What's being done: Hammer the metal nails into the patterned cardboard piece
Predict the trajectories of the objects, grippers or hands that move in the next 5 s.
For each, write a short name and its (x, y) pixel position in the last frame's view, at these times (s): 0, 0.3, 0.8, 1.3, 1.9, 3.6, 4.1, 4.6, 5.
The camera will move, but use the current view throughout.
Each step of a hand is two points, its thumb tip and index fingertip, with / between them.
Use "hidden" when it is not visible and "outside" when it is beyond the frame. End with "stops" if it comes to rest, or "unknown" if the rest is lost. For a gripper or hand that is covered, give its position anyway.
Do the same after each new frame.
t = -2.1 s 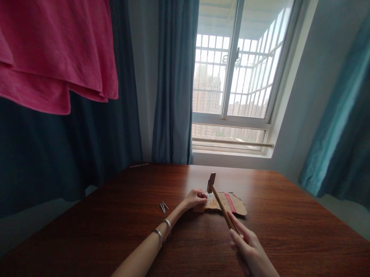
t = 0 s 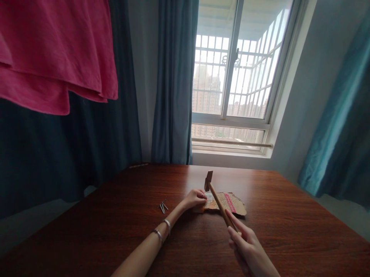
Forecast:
wooden-handled hammer: (220, 205) (220, 207) (219, 206) (218, 209) (217, 210) (268, 216) (268, 220) (268, 222) (269, 223)
left hand: (207, 201)/(208, 201) (207, 201)/(208, 201) (208, 199)/(207, 202) (209, 201)/(206, 203) (208, 201)/(205, 204) (205, 213)/(204, 192) stops
right hand: (229, 225)/(228, 211) (229, 225)/(228, 214) (229, 226)/(226, 214) (226, 225)/(223, 213) (226, 228)/(222, 214) (273, 232)/(273, 230) (277, 233)/(275, 237) (275, 238)/(276, 234) (239, 210)/(234, 205)

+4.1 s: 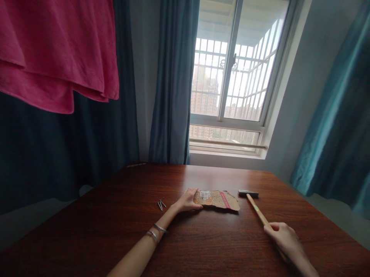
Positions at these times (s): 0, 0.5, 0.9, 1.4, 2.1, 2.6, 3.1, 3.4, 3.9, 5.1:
metal nail: (162, 204) (162, 204) (162, 204) (162, 204) (162, 204) hidden hidden hidden (173, 199) (210, 195)
left hand: (201, 209)/(200, 190) (201, 209)/(200, 190) (202, 209)/(199, 190) (201, 209)/(200, 190) (175, 190)/(172, 190) (164, 206)/(163, 204) (166, 203)/(165, 197) (166, 203)/(167, 198) (172, 199)/(171, 200) (211, 196)/(210, 199)
right hand: (267, 226)/(266, 230) (265, 231)/(267, 229) (233, 206)/(229, 202) (218, 203)/(212, 200) (218, 203)/(212, 200) (218, 203)/(212, 200) (218, 204)/(212, 201) (218, 204)/(212, 201) (218, 202)/(213, 201) (211, 198)/(208, 195)

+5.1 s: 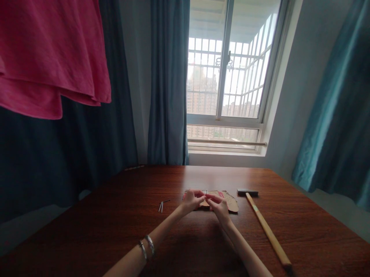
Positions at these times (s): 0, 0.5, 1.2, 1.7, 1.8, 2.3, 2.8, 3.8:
left hand: (207, 197)/(206, 199) (207, 197)/(207, 199) (194, 198)/(199, 185) (196, 199)/(202, 184) (196, 200)/(202, 184) (199, 197)/(202, 187) (203, 196)/(203, 194) (203, 196)/(203, 195)

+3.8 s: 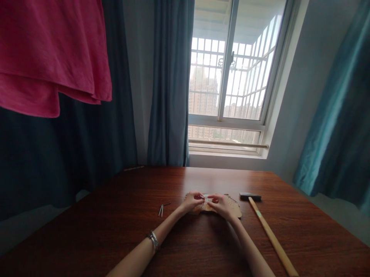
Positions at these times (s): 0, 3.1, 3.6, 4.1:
wooden-handled hammer: (262, 221) (219, 215) stops
right hand: (210, 201)/(207, 198) (229, 242)/(224, 244) (230, 241)/(224, 235) (230, 243)/(226, 236)

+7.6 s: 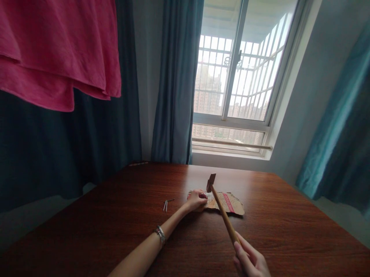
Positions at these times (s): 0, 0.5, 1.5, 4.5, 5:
wooden-handled hammer: (223, 212) (222, 213) (221, 215) hidden (277, 234)
left hand: (207, 200)/(208, 201) (206, 200)/(207, 202) (207, 200)/(207, 201) (204, 215)/(201, 196) (205, 215)/(201, 198)

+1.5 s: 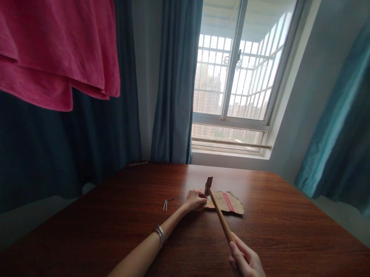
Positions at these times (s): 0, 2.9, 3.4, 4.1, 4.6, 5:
wooden-handled hammer: (220, 214) hidden (276, 233) stops
left hand: (206, 199)/(207, 201) (204, 214)/(201, 196) (204, 214)/(200, 197) (205, 212)/(202, 196) (187, 187)/(186, 188) (171, 200)/(172, 198)

